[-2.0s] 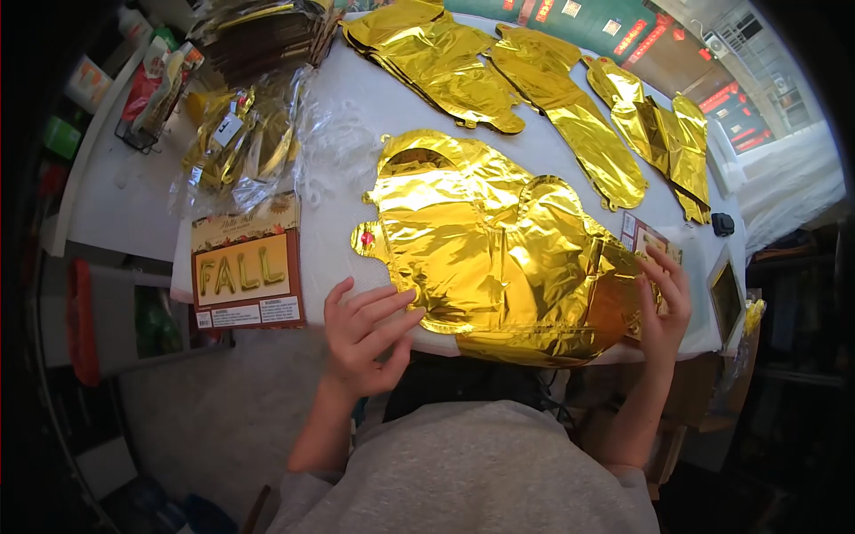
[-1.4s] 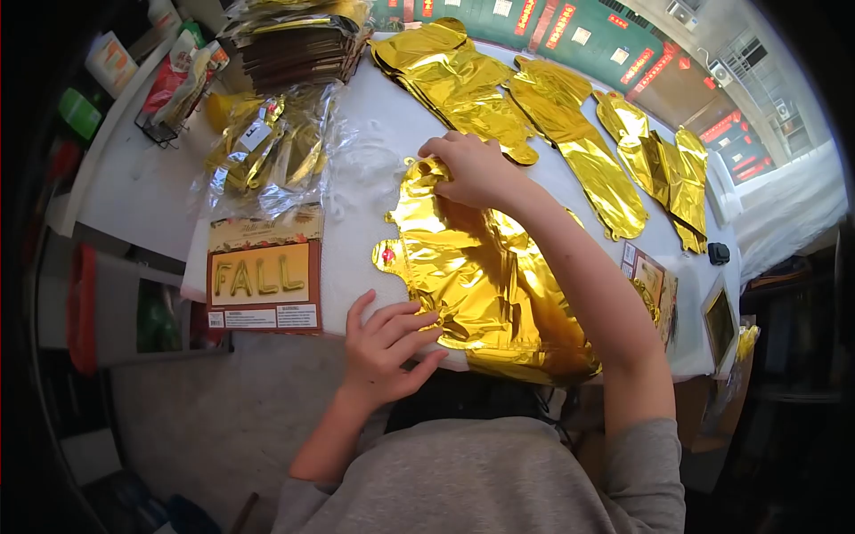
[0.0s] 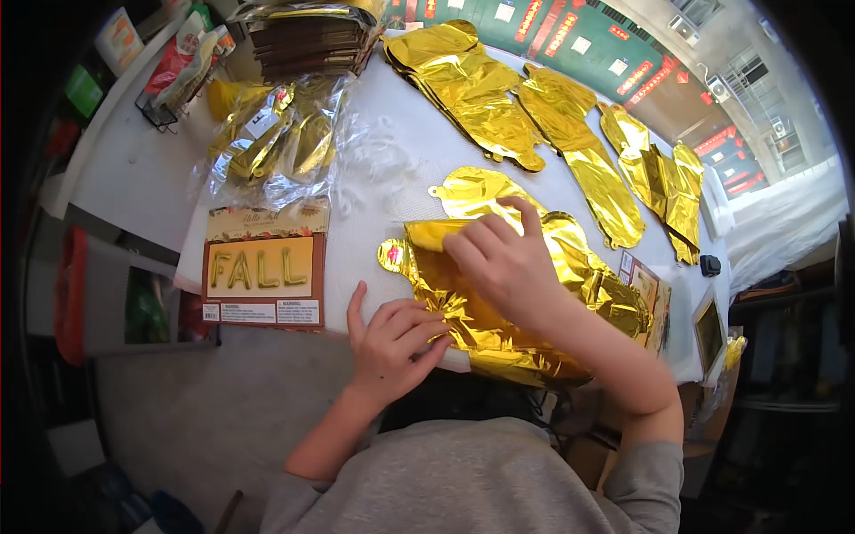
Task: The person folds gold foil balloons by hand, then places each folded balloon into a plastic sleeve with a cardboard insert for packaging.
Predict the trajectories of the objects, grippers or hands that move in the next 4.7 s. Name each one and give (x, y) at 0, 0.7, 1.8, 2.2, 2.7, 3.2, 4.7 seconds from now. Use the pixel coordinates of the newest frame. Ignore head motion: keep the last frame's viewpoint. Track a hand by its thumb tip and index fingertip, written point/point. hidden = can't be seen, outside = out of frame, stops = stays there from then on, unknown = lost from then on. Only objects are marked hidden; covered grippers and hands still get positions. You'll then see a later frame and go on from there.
gold foil balloon bundle: (514, 304) (519, 274) (527, 277) (540, 283) (534, 293) (527, 293) (534, 290)
left hand: (445, 339)/(440, 331) (443, 339)/(435, 335) (438, 300)/(446, 250) (438, 300)/(448, 251) unknown
right hand: (464, 246)/(457, 238) (466, 317)/(455, 300) (465, 326)/(455, 313) (473, 296)/(461, 260) (502, 270)/(502, 242) (481, 282)/(479, 251) (585, 220)/(585, 214)

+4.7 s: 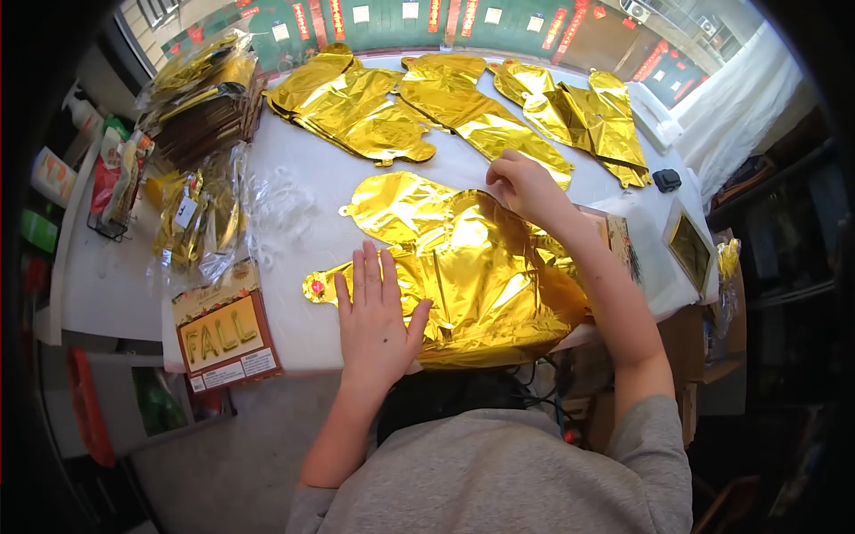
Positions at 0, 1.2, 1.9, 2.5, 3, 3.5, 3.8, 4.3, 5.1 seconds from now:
gold foil balloon bundle: (461, 274) (454, 274) (461, 294) (463, 298) (460, 300) (460, 300) (462, 300) (465, 299) (482, 297)
left hand: (425, 301)/(383, 253) (422, 302)/(402, 250) (426, 303)/(372, 250) (390, 322)/(330, 255) (372, 305)/(351, 252) (365, 305)/(361, 263) (392, 300)/(386, 260) (412, 309)/(410, 264) unknown
right hand: (495, 185)/(493, 179) (469, 219)/(466, 188) (499, 261)/(488, 245) (497, 280)/(490, 279) (500, 283)/(475, 267) (504, 279)/(487, 264) (505, 279)/(492, 269) (508, 274)/(497, 269) (551, 254)/(546, 245)

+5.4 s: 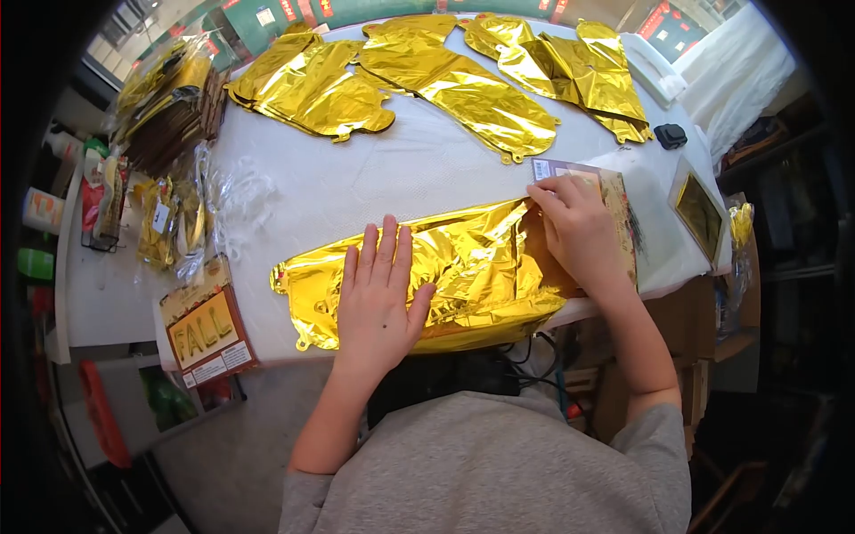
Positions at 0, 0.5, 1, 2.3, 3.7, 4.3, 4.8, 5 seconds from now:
gold foil balloon bundle: (454, 271) (448, 271) (437, 261) (417, 255) (408, 252) (411, 250) stops
right hand: (543, 210)/(531, 194) (467, 273)/(471, 208) (478, 219)/(491, 165) (428, 258)/(427, 249) (427, 253)/(425, 244) (427, 247)/(430, 239) (422, 237)/(430, 227) (421, 237)/(430, 226)

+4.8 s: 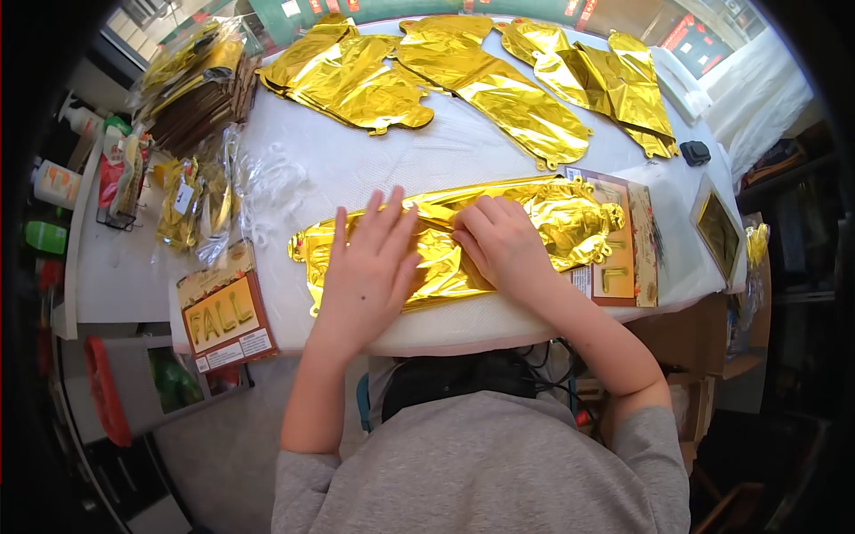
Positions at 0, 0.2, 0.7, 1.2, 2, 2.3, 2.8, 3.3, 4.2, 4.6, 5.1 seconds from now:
gold foil balloon bundle: (448, 244) (446, 242) (453, 240) (474, 239) (478, 230) (478, 235) (478, 239) (479, 239) (479, 250) (482, 250) (467, 253)
left hand: (409, 250)/(402, 205) (433, 282)/(426, 227) (426, 277)/(417, 220) (430, 283)/(418, 222) unknown
right hand: (457, 236)/(465, 227) (456, 236)/(466, 226) (498, 254)/(497, 230) (572, 260)/(571, 244) (436, 320)/(473, 242) (464, 334)/(501, 259) (500, 341)/(541, 276) (532, 316)/(543, 272) (527, 317)/(542, 284) (467, 333)/(471, 289) (471, 326)/(473, 290)

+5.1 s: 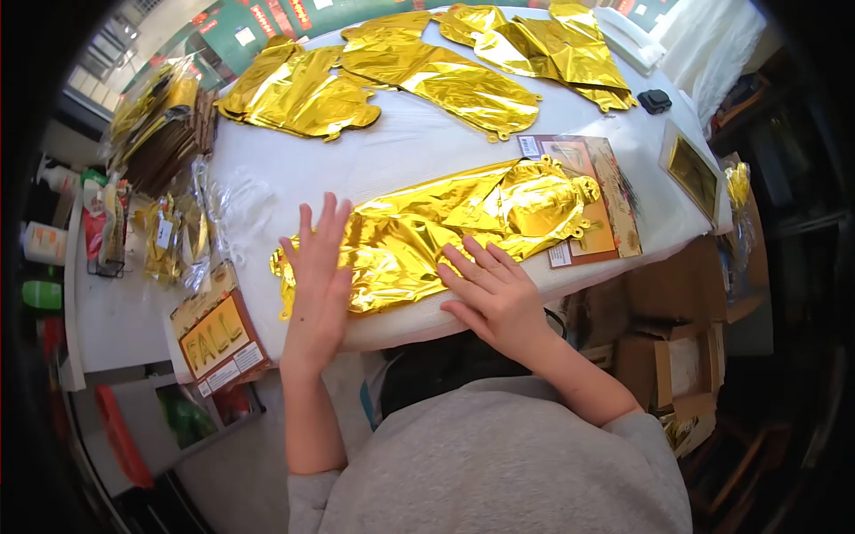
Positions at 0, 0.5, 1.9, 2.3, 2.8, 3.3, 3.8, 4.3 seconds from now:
gold foil balloon bundle: (430, 234) (428, 232) (431, 231) (433, 230) (435, 228) (416, 242) (411, 239) (443, 228)
left hand: (355, 267)/(345, 205) (394, 278)/(379, 223) stops
right hand: (448, 306)/(441, 269) (449, 285)/(445, 263) (433, 232)/(448, 169) (471, 194)/(497, 145) (411, 250)/(404, 190) (426, 252)/(410, 197) unknown

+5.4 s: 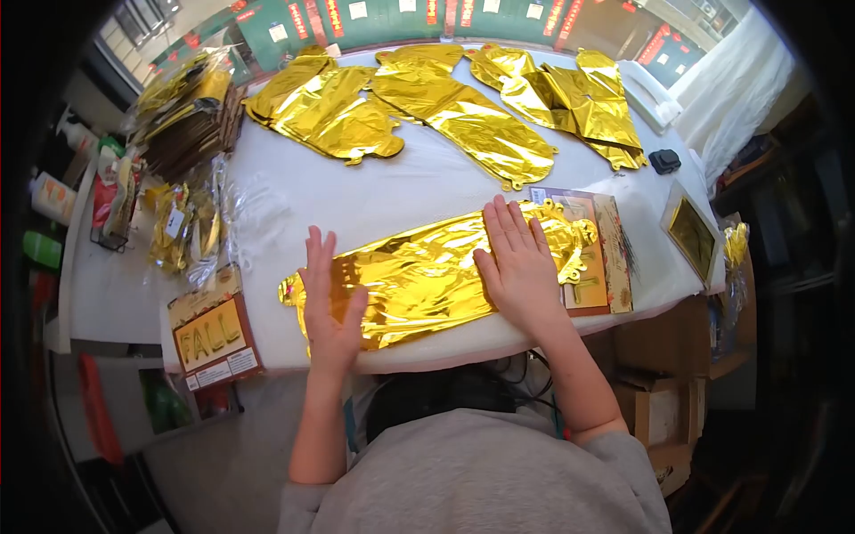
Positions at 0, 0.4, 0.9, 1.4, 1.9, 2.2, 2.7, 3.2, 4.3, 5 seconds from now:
cardboard insert printed FALL: (212, 330) (212, 330) (212, 330) (210, 343) (168, 392) (390, 265) (416, 278) (447, 268) (462, 264) (457, 260)
left hand: (361, 285)/(329, 235) (238, 324)/(233, 291) (236, 389)/(234, 359) (219, 392)/(216, 388) (191, 481)/(166, 475) (287, 324)/(289, 299) (358, 332)/(346, 298) (361, 331)/(345, 298) (361, 333)/(347, 296) (313, 315)/(262, 285)

